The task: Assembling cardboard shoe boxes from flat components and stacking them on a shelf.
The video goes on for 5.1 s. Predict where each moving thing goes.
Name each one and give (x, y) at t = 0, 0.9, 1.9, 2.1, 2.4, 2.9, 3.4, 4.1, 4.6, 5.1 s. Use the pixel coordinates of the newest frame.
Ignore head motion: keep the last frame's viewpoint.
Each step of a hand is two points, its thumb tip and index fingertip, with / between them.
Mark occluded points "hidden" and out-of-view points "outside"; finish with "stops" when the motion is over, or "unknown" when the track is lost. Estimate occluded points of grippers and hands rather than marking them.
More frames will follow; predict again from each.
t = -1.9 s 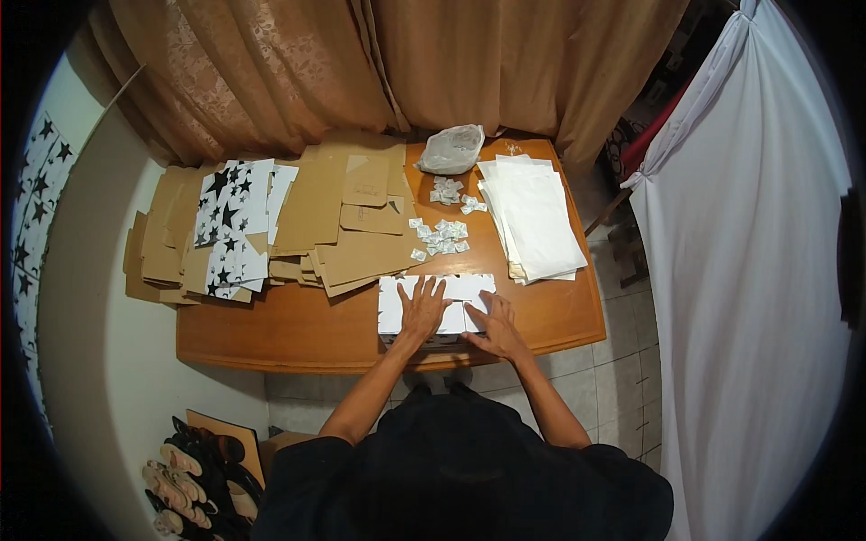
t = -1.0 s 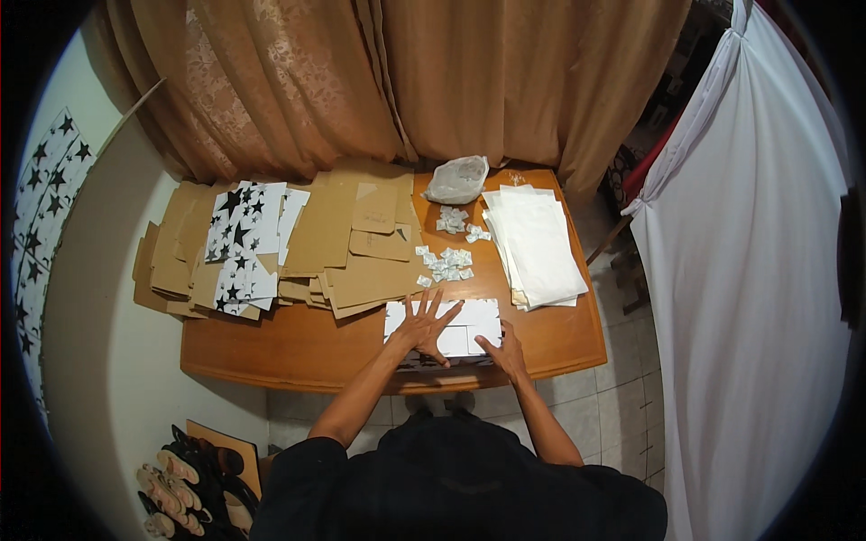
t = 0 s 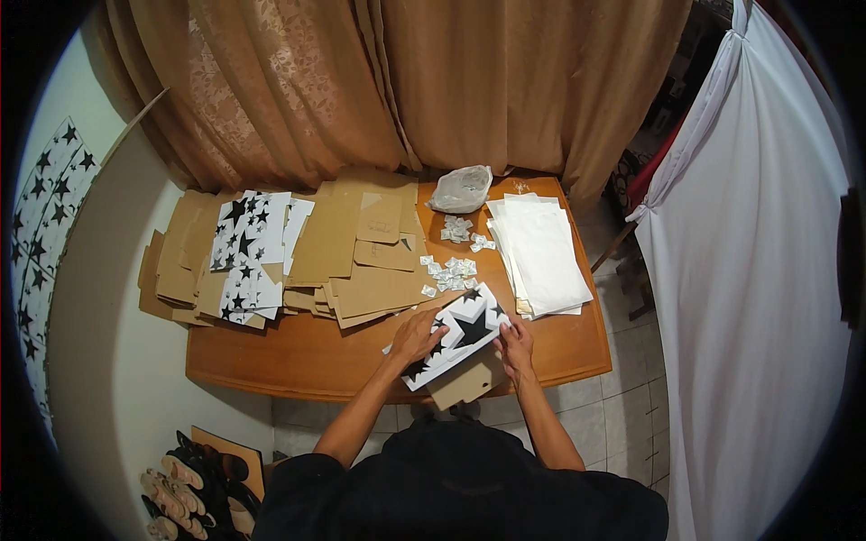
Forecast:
white shoe box with black stars: (455, 344) (464, 322) (450, 327) (445, 332) (442, 330) (445, 330) (408, 329) (388, 324) stops
left hand: (446, 330)/(437, 312) (398, 321)/(397, 322) (394, 338)/(393, 324) (392, 339)/(386, 324) (409, 369)/(389, 337) (410, 365)/(395, 340) (374, 365)/(358, 340) (419, 332)/(417, 321) (464, 291)/(461, 288) (465, 300)/(463, 290)
right hand: (501, 326)/(505, 316) (426, 358)/(413, 351) (502, 331)/(509, 314) (495, 335)/(504, 317) (479, 360)/(500, 321) (480, 354)/(501, 323) (446, 354)/(466, 321) (470, 322)/(481, 308) (481, 304)/(487, 292) (471, 297)/(469, 285)

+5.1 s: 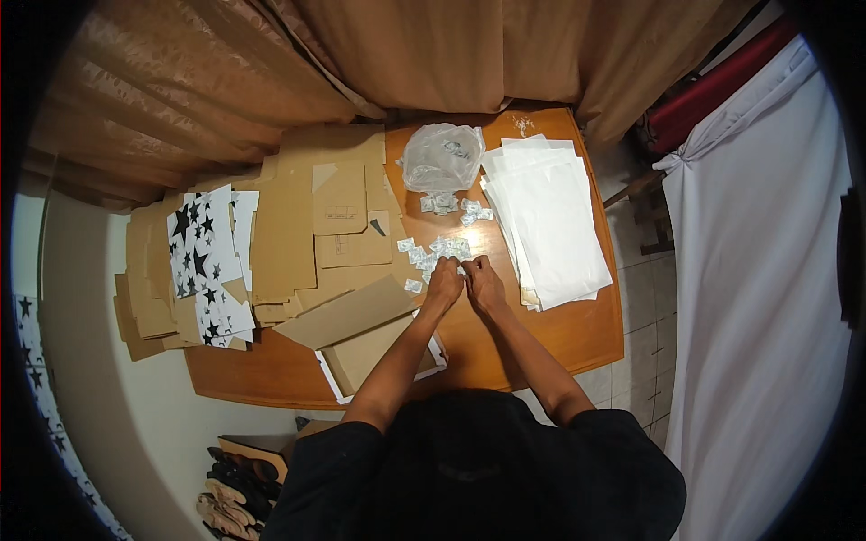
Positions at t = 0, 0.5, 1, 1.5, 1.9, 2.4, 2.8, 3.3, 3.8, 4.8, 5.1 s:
white tissue paper sheet: (551, 223) (554, 221) (549, 246) (476, 292) (497, 292) (550, 240) (549, 222) (579, 229) (512, 334) (381, 376) (377, 350)
left hand: (460, 277)/(457, 264) (488, 283)/(482, 272) (502, 283)/(496, 288) (456, 306)/(461, 291) (479, 305)/(485, 292) (515, 262)/(506, 245) (519, 264)/(504, 252) (499, 247)/(481, 231) (399, 235)/(404, 227) (316, 369)/(300, 331) (320, 374)/(304, 346)
right hand: (467, 278)/(464, 263) (535, 280)/(552, 264) (529, 302)/(529, 300) (441, 363)/(448, 348) (528, 326)/(539, 320) (575, 294)/(582, 291) (590, 262)/(594, 262) (593, 264)/(591, 255) (537, 373)/(530, 369) (416, 362)/(418, 350) (412, 307)/(416, 290)

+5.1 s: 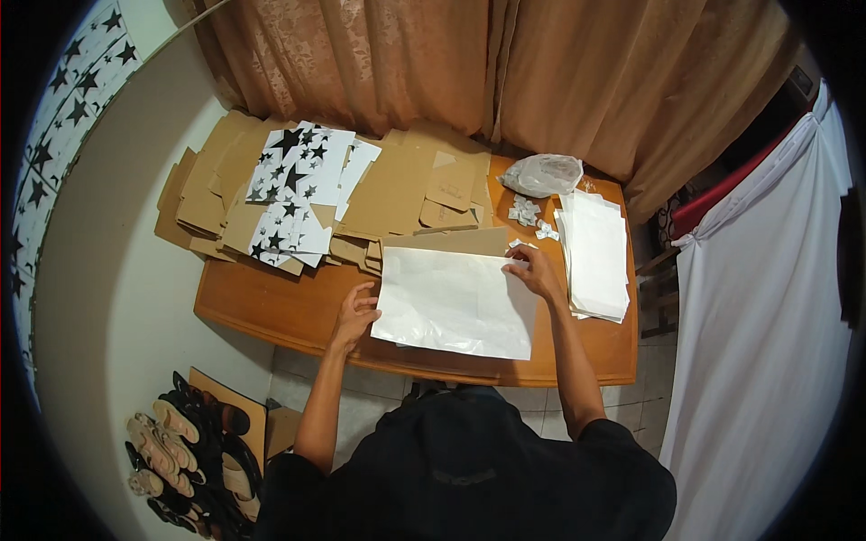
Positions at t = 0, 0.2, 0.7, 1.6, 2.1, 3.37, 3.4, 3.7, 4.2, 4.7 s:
white shoe box with black stars: (447, 243) (447, 243) (447, 243) (447, 243) (447, 243) (446, 293) (448, 293) (434, 299) (438, 289) (429, 295)
white tissue paper sheet: (455, 303) (450, 302) (446, 306) (444, 305) (447, 315) (448, 318) (452, 317) (434, 318) (450, 311) (437, 312)
left hand: (382, 317)/(374, 288) (383, 326)/(376, 304) (393, 327)/(380, 303) (429, 329)/(418, 300) (435, 331)/(432, 303) (416, 310)/(409, 301) (410, 310)/(402, 302) (393, 325)/(384, 321) (464, 298)/(455, 281) (526, 288)/(518, 282)
right hand: (503, 269)/(508, 258) (498, 261)/(504, 250) (498, 277)/(504, 254) (458, 322)/(459, 297) (453, 325)/(464, 296) (491, 299)/(496, 286) (498, 297)/(505, 283) (486, 312)/(495, 304) (524, 299)/(532, 287) (537, 290)/(541, 280)

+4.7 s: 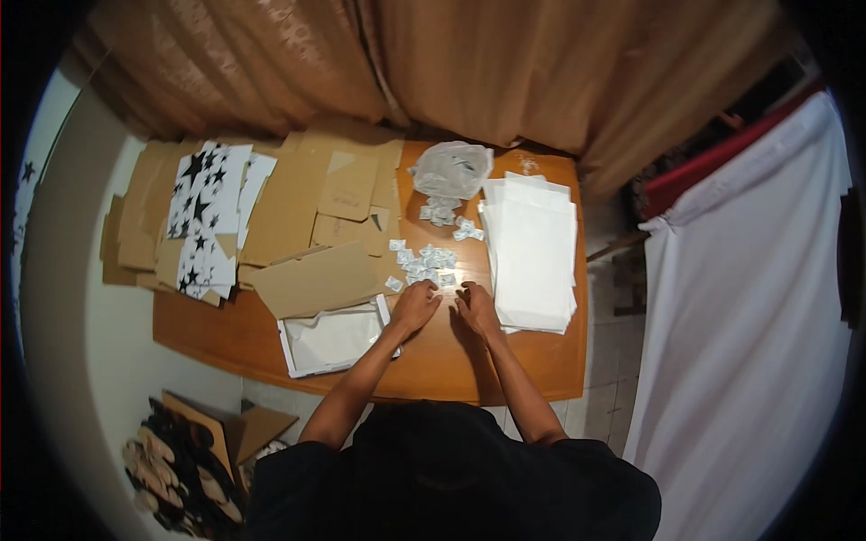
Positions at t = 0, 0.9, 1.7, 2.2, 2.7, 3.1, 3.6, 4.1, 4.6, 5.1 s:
white shoe box with black stars: (329, 319) (329, 319) (327, 323) (325, 339) (334, 336) (343, 332) stops
small silica gel packet: (436, 291) (438, 316) (330, 342) (330, 342) hidden hidden hidden hidden hidden hidden
left hand: (440, 299)/(434, 292) (437, 320)/(431, 312) (275, 275)/(272, 257) (286, 314)/(290, 308) (325, 371)/(322, 353) (333, 367)/(335, 355) (335, 370)/(341, 358) (340, 373)/(343, 361) (346, 370)/(343, 361) (346, 367)/(345, 360)
right hand: (457, 299)/(463, 285) (442, 321)/(440, 315) (347, 280)/(334, 255) (348, 309)/(341, 301) (356, 363)/(348, 349) (362, 362)/(356, 353) (367, 370)/(356, 361) stops

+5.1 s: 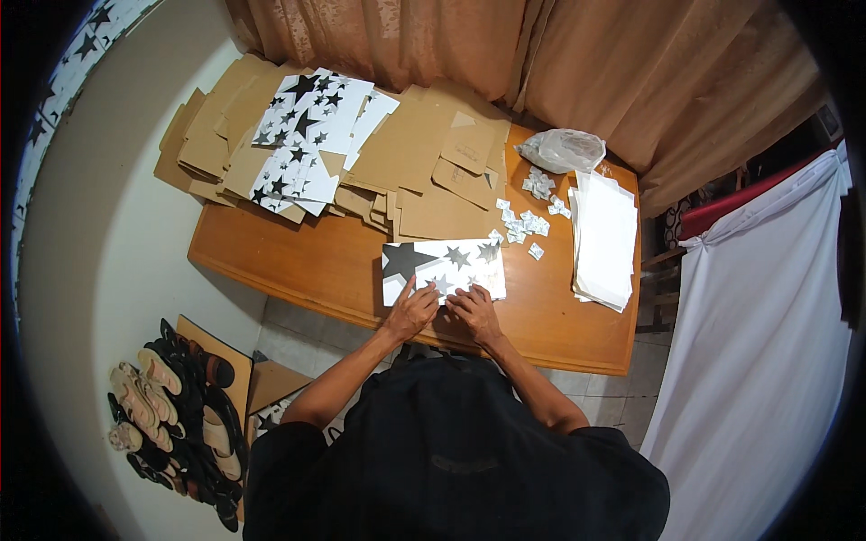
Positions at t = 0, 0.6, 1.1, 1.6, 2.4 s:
white shoe box with black stars: (444, 270) (441, 272) (432, 273) (419, 305) outside
left hand: (435, 308)/(435, 301) (440, 310)/(439, 300) (489, 317)/(464, 303) (446, 342)/(407, 340) outside
right hand: (453, 316)/(447, 303) (460, 303)/(457, 288) (485, 252)/(486, 232) (469, 308)/(457, 285) (266, 518)/(201, 510)

